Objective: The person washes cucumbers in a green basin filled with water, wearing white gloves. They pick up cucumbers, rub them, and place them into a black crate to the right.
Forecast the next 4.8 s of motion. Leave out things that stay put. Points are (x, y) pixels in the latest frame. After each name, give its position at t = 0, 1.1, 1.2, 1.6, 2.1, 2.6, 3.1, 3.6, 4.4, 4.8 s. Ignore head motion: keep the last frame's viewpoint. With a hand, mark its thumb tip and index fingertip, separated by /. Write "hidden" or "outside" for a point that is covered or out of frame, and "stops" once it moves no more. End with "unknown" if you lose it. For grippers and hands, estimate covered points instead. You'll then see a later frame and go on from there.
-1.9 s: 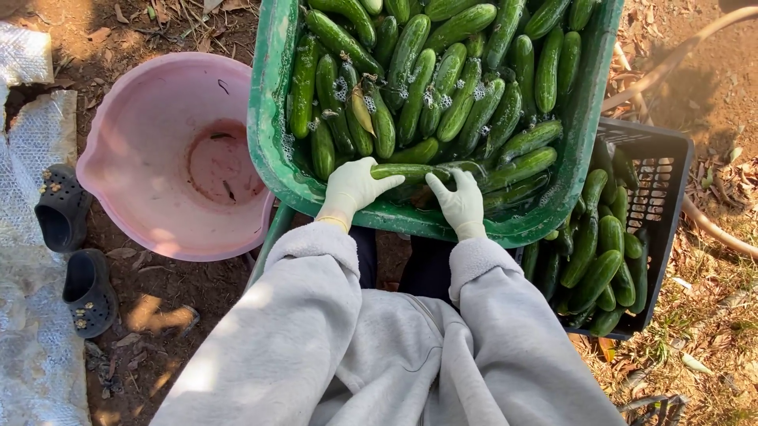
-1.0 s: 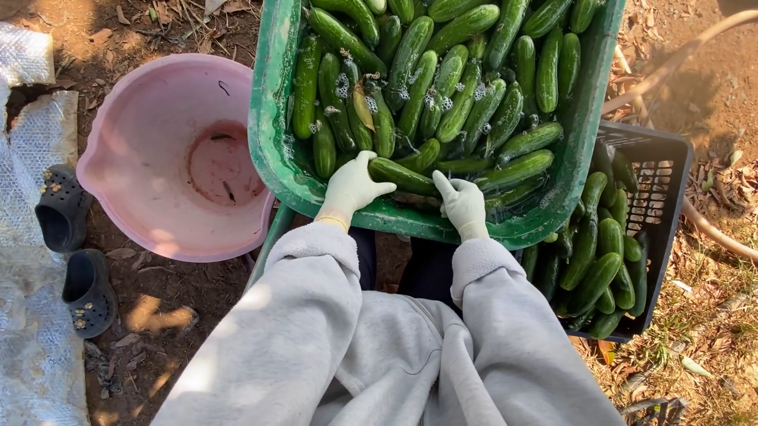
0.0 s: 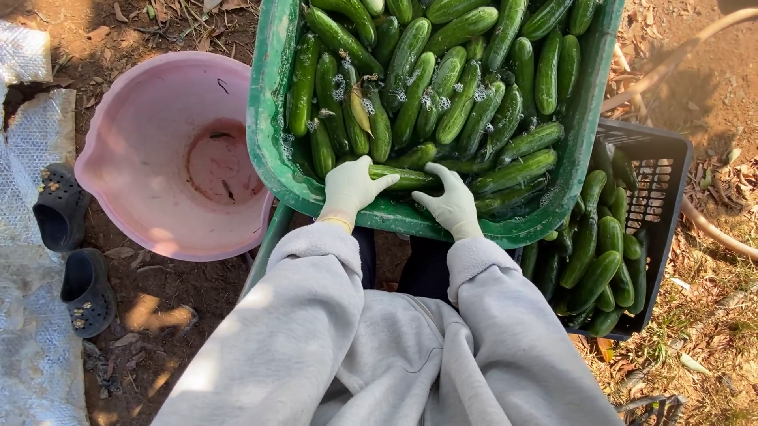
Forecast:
green cucumber: (400, 179) (399, 186) (399, 185) (397, 181) (399, 176) (394, 184) (398, 177) (400, 180) (399, 185) (485, 179)
left hand: (399, 178)/(373, 174) (397, 201)/(377, 176) (397, 200)/(377, 176) (397, 196)/(379, 173) (390, 186)/(372, 164) (397, 198)/(380, 170) (397, 186)/(375, 161) (394, 174)/(375, 160) (385, 161)/(373, 163) (373, 156)/(359, 150)
right hand: (414, 196)/(426, 167) (401, 204)/(411, 177) (404, 202)/(411, 178) (423, 174)/(424, 180) (413, 180)/(424, 175) (408, 187)/(416, 188) (431, 169)/(426, 189) (412, 187)/(417, 194) (419, 181)/(423, 188) (519, 198)/(517, 197)

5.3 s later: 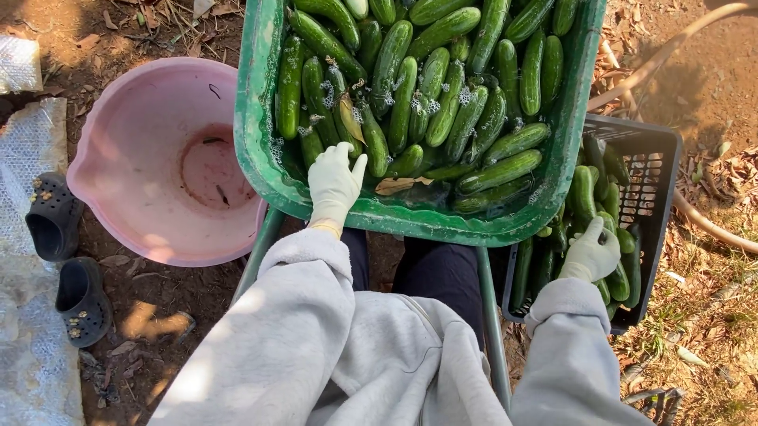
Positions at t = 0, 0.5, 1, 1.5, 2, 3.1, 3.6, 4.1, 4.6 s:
green cucumber: (450, 172) (450, 172) (423, 176) (399, 180) (394, 182) (375, 173) (384, 181) (387, 191) (381, 181)
left hand: (365, 156)/(351, 152) (366, 160)/(350, 152) (369, 168)/(358, 156) (374, 182)/(371, 155) (389, 196)/(372, 176) (380, 171)/(366, 172) (375, 189)/(374, 167) (380, 169)/(357, 180) (355, 153)/(346, 161)
right hand: (602, 217)/(593, 227) (567, 205)/(565, 196) (411, 177)/(423, 139) (393, 184)/(405, 171) (407, 168)/(414, 161) (380, 193)/(389, 169) (399, 174)/(395, 182) (417, 165)/(417, 170) (378, 199)/(391, 187)

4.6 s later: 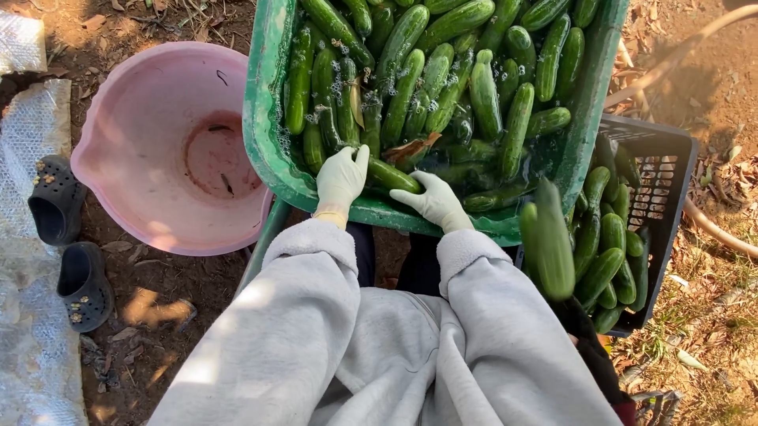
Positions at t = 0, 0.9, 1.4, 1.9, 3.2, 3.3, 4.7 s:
green cucumber: (391, 176) (401, 173) (397, 181) (404, 178) (400, 186) (403, 194) (409, 170)
left hand: (367, 147)/(357, 155) (393, 172)/(378, 162) (395, 165)/(371, 149) (398, 191)/(389, 165) (392, 166)/(375, 173) (403, 182)/(386, 164) (398, 174)/(375, 175)
right hand: (389, 195)/(401, 183) (414, 171)/(421, 172) (408, 175)/(415, 185) (415, 167)/(409, 159) (407, 179)/(417, 158) (421, 170)/(422, 180) (414, 169)/(435, 159)

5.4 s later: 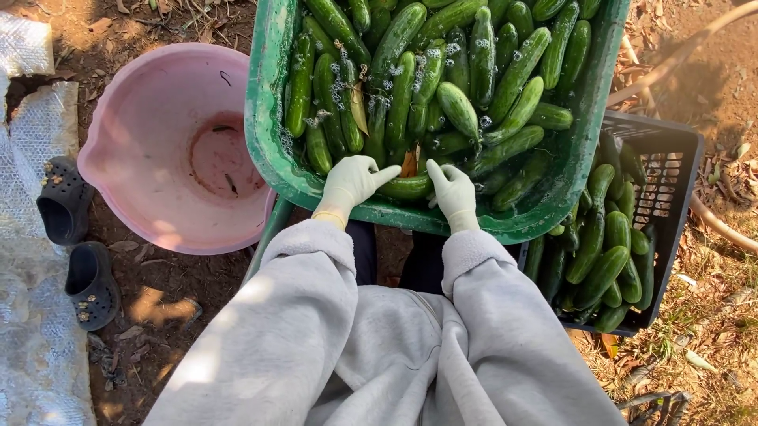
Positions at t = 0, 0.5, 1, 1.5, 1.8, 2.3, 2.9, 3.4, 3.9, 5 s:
green cucumber: (405, 186) (402, 177) (407, 165) (406, 174) (405, 180) (402, 168) (402, 162) (402, 177) (391, 181) (401, 179)
left hand: (401, 173)/(379, 182) (388, 155)/(371, 169) (395, 174)/(382, 162) (392, 166)/(375, 174) (400, 178)/(382, 160) (405, 177)/(384, 178) (394, 168)/(381, 154) (392, 160)/(375, 162) (380, 152)/(374, 169) (385, 181)/(379, 161)
right hand: (425, 162)/(428, 180) (412, 170)/(413, 176) (414, 171)/(419, 160) (411, 173)/(425, 148) (411, 177)/(418, 162) (413, 172)/(426, 148) (412, 172)/(420, 153) (411, 176)/(427, 163) (397, 189)/(411, 153) (415, 172)/(415, 179)

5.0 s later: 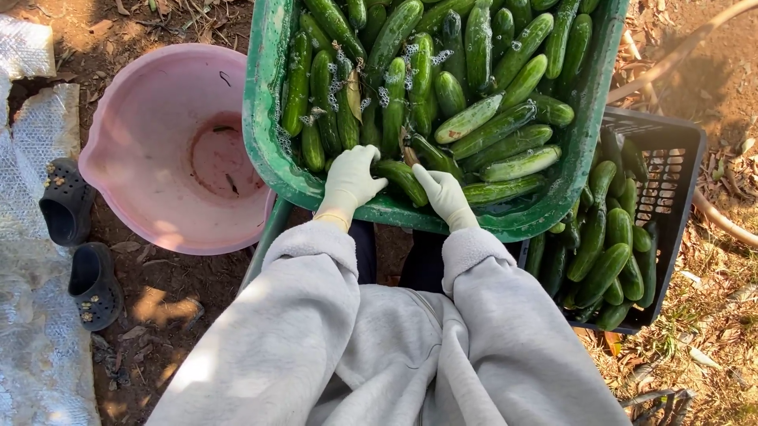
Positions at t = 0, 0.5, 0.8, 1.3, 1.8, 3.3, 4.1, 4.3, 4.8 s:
left hand: (385, 181)/(378, 160) (387, 187)/(380, 167) (399, 171)/(373, 170) (388, 153)/(370, 174) (395, 161)/(380, 147) (391, 162)/(368, 163) (401, 194)/(389, 161) (400, 175)/(382, 168) (395, 163)/(376, 159)
right hand: (414, 171)/(415, 178) (415, 168)/(415, 167) (407, 179)/(418, 156) (405, 180)/(415, 153) (421, 164)/(417, 187) (407, 181)/(420, 155) (411, 171)/(410, 163) (403, 183)/(410, 161) (407, 176)/(417, 168)

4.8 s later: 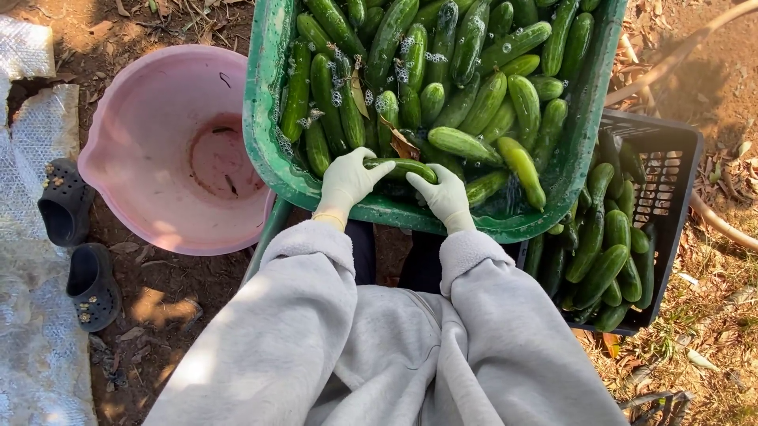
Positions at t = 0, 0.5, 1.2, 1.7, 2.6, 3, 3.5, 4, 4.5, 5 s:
green cucumber: (402, 168) (398, 180) (392, 184) (395, 189) (401, 183) (406, 178) (404, 180) (400, 186) (406, 188) (401, 176)
left hand: (394, 164)/(375, 160) (384, 151)/(363, 164) (376, 160)/(364, 161) (379, 162)/(368, 170) (379, 160)/(364, 165) (397, 193)/(382, 173) (399, 179)/(377, 176) (388, 166)/(373, 179) (402, 186)/(381, 166) (404, 180)/(382, 183)
right hand: (406, 177)/(416, 170) (401, 184)/(411, 171) (400, 188)/(406, 176) (411, 171)/(414, 187) (400, 188)/(412, 163) (432, 156)/(424, 196) (415, 168)/(419, 181) (408, 176)/(418, 177) (411, 172)/(421, 187) (418, 166)/(422, 171)

